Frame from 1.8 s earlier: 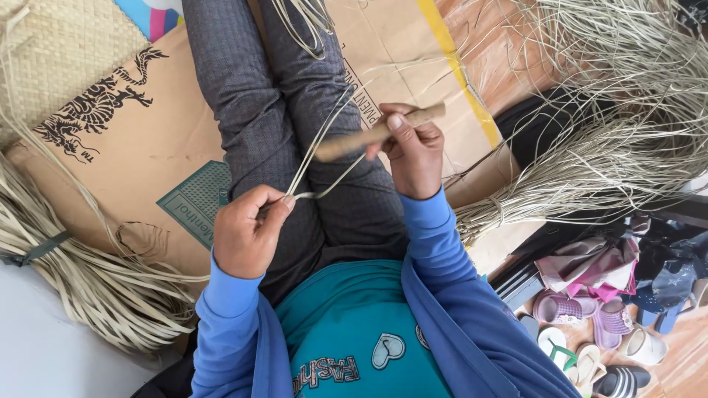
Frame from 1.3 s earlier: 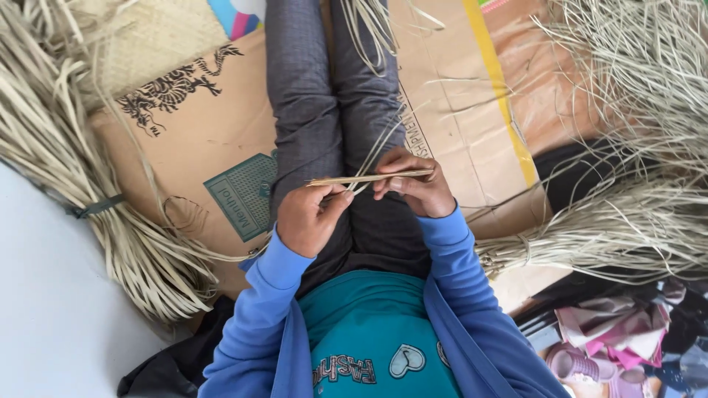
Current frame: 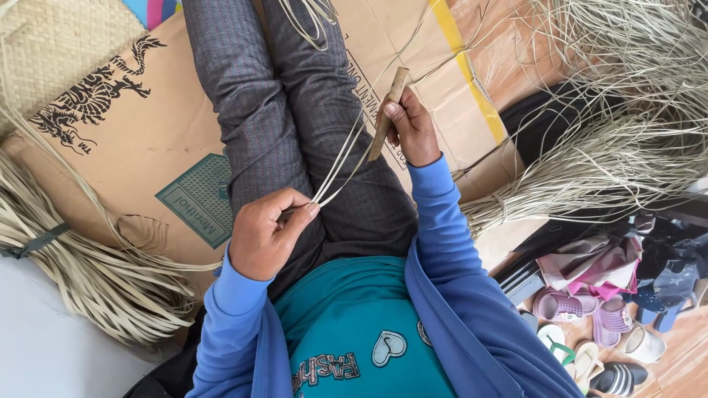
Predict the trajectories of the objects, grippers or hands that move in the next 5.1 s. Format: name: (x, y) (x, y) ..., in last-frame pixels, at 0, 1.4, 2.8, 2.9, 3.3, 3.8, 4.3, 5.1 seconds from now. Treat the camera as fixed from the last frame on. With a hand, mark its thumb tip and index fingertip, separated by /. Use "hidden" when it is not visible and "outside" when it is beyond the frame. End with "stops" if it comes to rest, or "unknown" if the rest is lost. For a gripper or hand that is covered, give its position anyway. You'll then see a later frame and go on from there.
flat bamboo scraping stick: (387, 114) (392, 94) (343, 182) (363, 179) (366, 154) (340, 169) (309, 182) (397, 113)
bunch of three pale straw strips: (325, 195) (322, 191) (300, 182) (298, 180) (297, 185) (311, 192) (296, 197) (316, 218)
left hand: (314, 206)/(313, 217) (310, 204)/(309, 217) (295, 194)/(292, 200) (290, 193)/(289, 201) (289, 194)/(290, 203) (303, 202)/(306, 209) (303, 195)/(304, 214) (304, 228)/(297, 247)
right hand: (389, 103)/(385, 109) (432, 105)/(412, 93) (365, 178)/(323, 174) (371, 185)/(339, 169) (369, 147)/(348, 161) (323, 164)/(317, 174) (287, 183)/(321, 188) (384, 107)/(389, 88)

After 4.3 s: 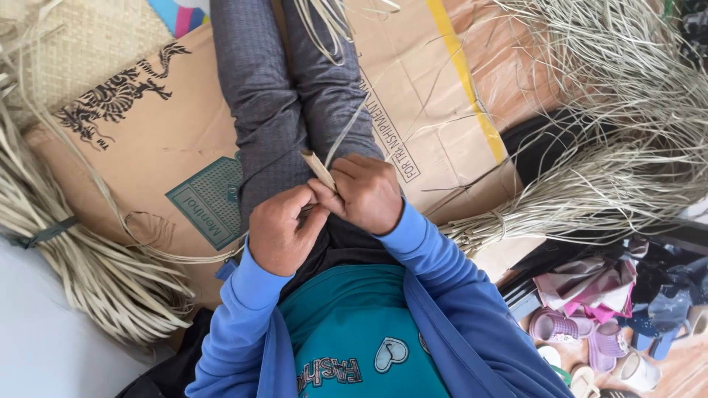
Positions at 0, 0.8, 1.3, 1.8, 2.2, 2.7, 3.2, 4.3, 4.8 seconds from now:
flat bamboo scraping stick: (330, 184) (416, 124) (326, 185) (361, 122) (432, 91) (335, 177) (410, 113) (364, 148) (470, 110)
bunch of three pale straw strips: (316, 197) (336, 217) (319, 207) (337, 235) (320, 205) (332, 202) (277, 280) (312, 229) (289, 203)
left hand: (324, 196)/(323, 214) (324, 226)/(316, 243) (327, 205)/(321, 223) (329, 250)/(320, 262) (311, 220)/(303, 230) (335, 196)/(326, 217) (275, 302)/(262, 318) (301, 247)/(300, 265) (285, 217)/(286, 226)
right hand: (310, 183)/(339, 191) (405, 118)/(409, 102) (306, 183)/(338, 185) (350, 121)/(371, 136) (409, 85)/(422, 94) (316, 174)/(344, 193) (399, 104)/(414, 126) (342, 145)/(371, 158) (465, 96)/(443, 95)

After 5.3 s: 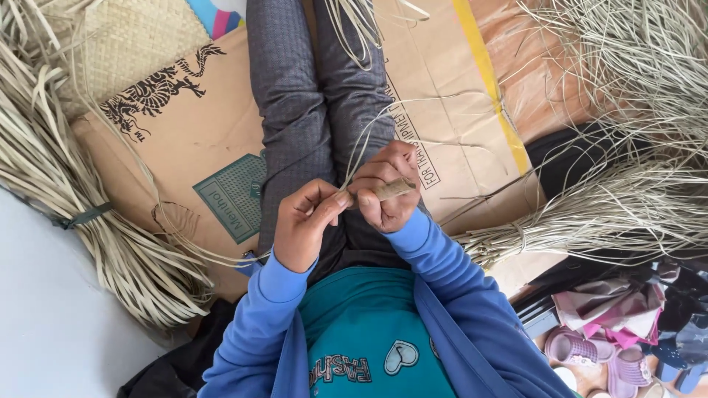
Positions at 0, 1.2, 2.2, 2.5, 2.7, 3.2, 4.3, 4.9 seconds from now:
flat bamboo scraping stick: (385, 192) (436, 182) (392, 198) (383, 182) (375, 156) (414, 104) (428, 186) (397, 208)
bunch of three pale straw strips: (347, 188) (367, 203) (348, 196) (352, 199) (356, 206) (331, 293) (362, 219) (365, 214)
left hand: (347, 194)/(346, 210) (359, 215)/(357, 229) (359, 205)/(349, 229) (356, 201)/(352, 220) (353, 212)/(356, 224) (321, 315)/(310, 327) (350, 225)/(348, 235) (363, 219)/(361, 227)
right hand: (359, 189)/(347, 188) (437, 174)/(399, 184) (372, 200)/(344, 196) (360, 184)/(351, 192) (357, 152)/(361, 174) (406, 90)/(407, 119) (425, 198)/(392, 170) (371, 213)/(354, 201)

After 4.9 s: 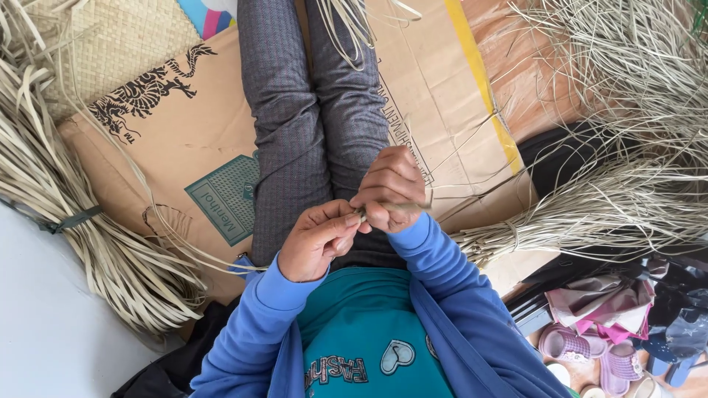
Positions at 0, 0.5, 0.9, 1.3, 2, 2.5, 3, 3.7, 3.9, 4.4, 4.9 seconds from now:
flat bamboo scraping stick: (393, 207) (410, 200) (395, 212) (416, 105) (393, 193) (343, 176) (330, 195) (418, 132) (373, 176) (358, 178) (347, 187)
bunch of three pale straw strips: (361, 213) (361, 213) (361, 216) (345, 254) (344, 223) (300, 239) (307, 227) (304, 212) (326, 205) (311, 186) (326, 186)
left hand: (359, 218)/(357, 226) (351, 221)/(360, 227) (357, 224)/(363, 231) (329, 271)/(336, 285) (334, 229)/(332, 239) (283, 251)/(283, 270) (292, 234)/(291, 255) (286, 224)/(285, 241) (312, 211)/(310, 230) (304, 189)/(301, 205) (298, 185)/(322, 183)
right hand: (367, 212)/(350, 200) (401, 203)/(355, 190) (374, 224)/(353, 202) (404, 88)/(402, 115) (379, 190)/(350, 199) (329, 174)/(347, 193) (312, 191)/(338, 208) (407, 122)/(388, 131) (362, 171)/(337, 184) (333, 176)/(344, 190) (334, 158)/(335, 201)

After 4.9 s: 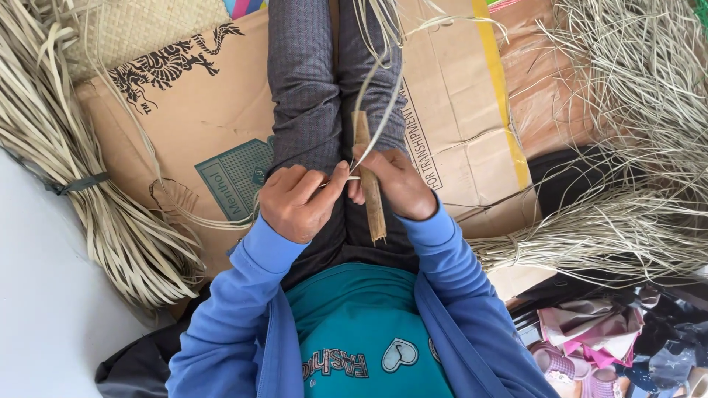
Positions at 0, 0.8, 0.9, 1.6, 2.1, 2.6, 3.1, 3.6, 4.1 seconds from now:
flat bamboo scraping stick: (368, 177) (439, 136) (456, 127) (347, 189) (380, 166) (404, 146) (379, 160) (437, 162) (384, 165)
bunch of three pale straw strips: (350, 174) (227, 209) (224, 193) (335, 193) (298, 208) (300, 143) (356, 169) (371, 172) (366, 180)
left hand: (325, 168)/(348, 169) (215, 198)/(213, 205) (220, 192)/(210, 191) (335, 200)/(329, 213) (275, 227)/(278, 231) (164, 156)/(166, 107) (368, 180)/(359, 175) (368, 178)/(365, 186) (374, 183)/(366, 192)
right hand: (360, 147)/(355, 190) (435, 121)/(444, 147) (455, 112)/(460, 140) (336, 184)/(333, 191) (366, 163)/(386, 176) (394, 136)/(413, 156) (365, 154)/(389, 174) (434, 154)/(413, 179) (371, 154)/(383, 177)

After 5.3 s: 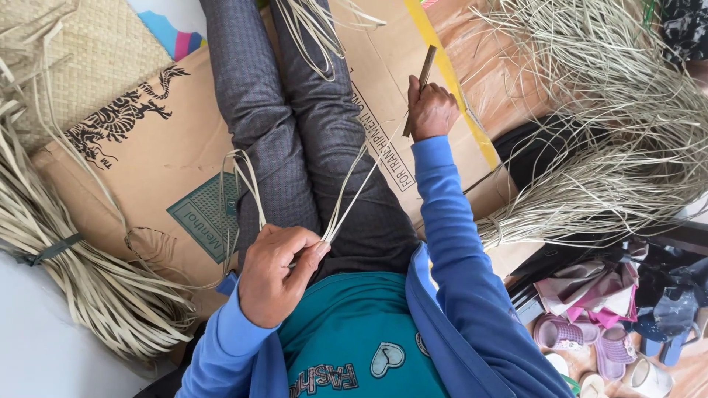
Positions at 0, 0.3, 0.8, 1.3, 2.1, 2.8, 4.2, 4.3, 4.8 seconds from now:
flat bamboo scraping stick: (419, 91) (432, 95) (334, 184) (326, 187) (359, 131) (366, 164) (374, 115) (383, 106) (422, 82)
bunch of three pale straw strips: (330, 233) (311, 221) (322, 214) (318, 210) (324, 257) (330, 236) (313, 256) (316, 250) (290, 261)
left hand: (327, 248)/(324, 256) (307, 225)/(303, 248) (316, 215)/(313, 232) (320, 209)/(316, 223) (313, 272)/(306, 282) (321, 239)/(310, 266) (304, 272)/(303, 278) (307, 265)/(303, 274) (277, 277)/(272, 290)
right hand: (415, 77)/(422, 100) (433, 75)/(412, 112) (319, 174)/(327, 203) (305, 186)/(338, 196) (343, 122)/(360, 138) (350, 153)/(348, 188) (363, 102)/(377, 118) (373, 92)/(385, 108) (418, 67)/(419, 92)

